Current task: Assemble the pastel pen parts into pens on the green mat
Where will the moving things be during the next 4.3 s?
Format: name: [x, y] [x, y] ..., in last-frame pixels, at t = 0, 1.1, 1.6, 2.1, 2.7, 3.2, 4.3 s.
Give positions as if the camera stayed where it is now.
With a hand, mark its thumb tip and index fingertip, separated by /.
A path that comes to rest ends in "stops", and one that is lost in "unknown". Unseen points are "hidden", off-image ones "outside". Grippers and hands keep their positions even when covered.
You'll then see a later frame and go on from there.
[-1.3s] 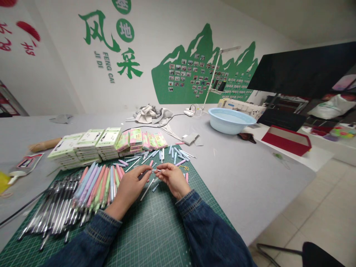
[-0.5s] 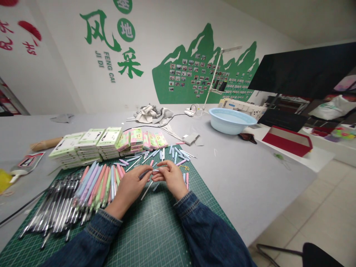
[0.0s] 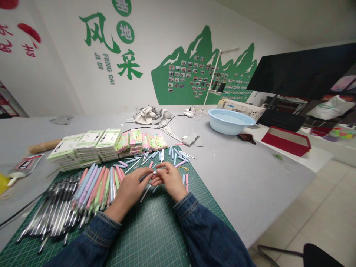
light blue pen barrel: [155, 172] [149, 170] [153, 172] [165, 166] [162, 173] [160, 175] [163, 173]
white pen refill: [146, 193] [146, 193] [146, 193] [146, 179] [146, 159] [155, 159] [160, 159]
left hand: [152, 175]/[155, 173] [151, 172]/[150, 169] [152, 170]/[153, 166] unknown
right hand: [156, 169]/[157, 168] [157, 172]/[149, 166] [154, 172]/[153, 163] [166, 167]/[167, 160] [163, 169]/[164, 164] [159, 173]/[158, 167] [162, 169]/[159, 165]

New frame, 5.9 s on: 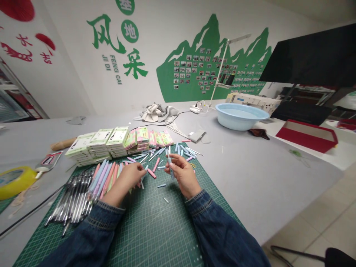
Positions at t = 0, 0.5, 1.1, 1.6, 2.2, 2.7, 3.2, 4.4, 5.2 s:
white pen refill: [169, 157] [169, 155] [166, 156] [161, 158] [163, 157] [162, 158] [161, 158] hidden hidden
light blue pen tip section: [146, 177] [146, 177] [146, 177] [146, 177] [146, 177] [149, 165] [152, 144] [158, 156] [160, 156]
left hand: [146, 170]/[144, 174] [148, 165]/[148, 167] [157, 161]/[155, 159] [157, 146]/[157, 143] [158, 154]/[158, 147] [151, 166]/[148, 170] [152, 142]/[152, 142] [160, 156]/[162, 154] [162, 155]/[163, 149]
right hand: [170, 164]/[170, 156] [170, 164]/[169, 156] [168, 166]/[166, 158] [165, 169]/[163, 160] [166, 168]/[164, 160] [165, 169]/[164, 159] [165, 169]/[163, 161] [163, 166]/[161, 168] [164, 165]/[160, 168]

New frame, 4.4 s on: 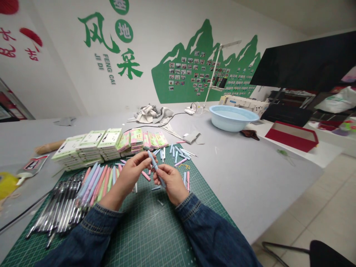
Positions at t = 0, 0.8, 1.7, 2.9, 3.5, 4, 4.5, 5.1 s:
light blue pen barrel: [159, 175] [159, 176] [160, 178] [150, 169] [150, 168] [124, 173] hidden hidden
light blue pen tip section: [152, 159] [154, 159] [153, 161] [142, 163] [141, 163] [116, 160] hidden hidden
light blue pen barrel: [181, 162] [181, 162] [181, 162] [181, 162] [181, 162] [181, 162] [181, 162] [177, 155]
left hand: [154, 159]/[156, 156] [156, 158]/[158, 151] [154, 160]/[157, 157] [139, 161]/[141, 159] [140, 160]/[141, 158] [122, 153]/[123, 153] [117, 170]/[119, 169] [154, 174]/[157, 171]
right hand: [157, 169]/[155, 171] [159, 168]/[154, 171] [159, 167]/[153, 172] [157, 171]/[151, 168] [156, 171]/[150, 168] [163, 165]/[155, 162] unknown

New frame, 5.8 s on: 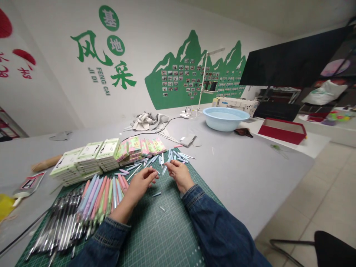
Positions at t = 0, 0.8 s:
left hand: [156, 175]/[157, 175] [127, 163]/[128, 163]

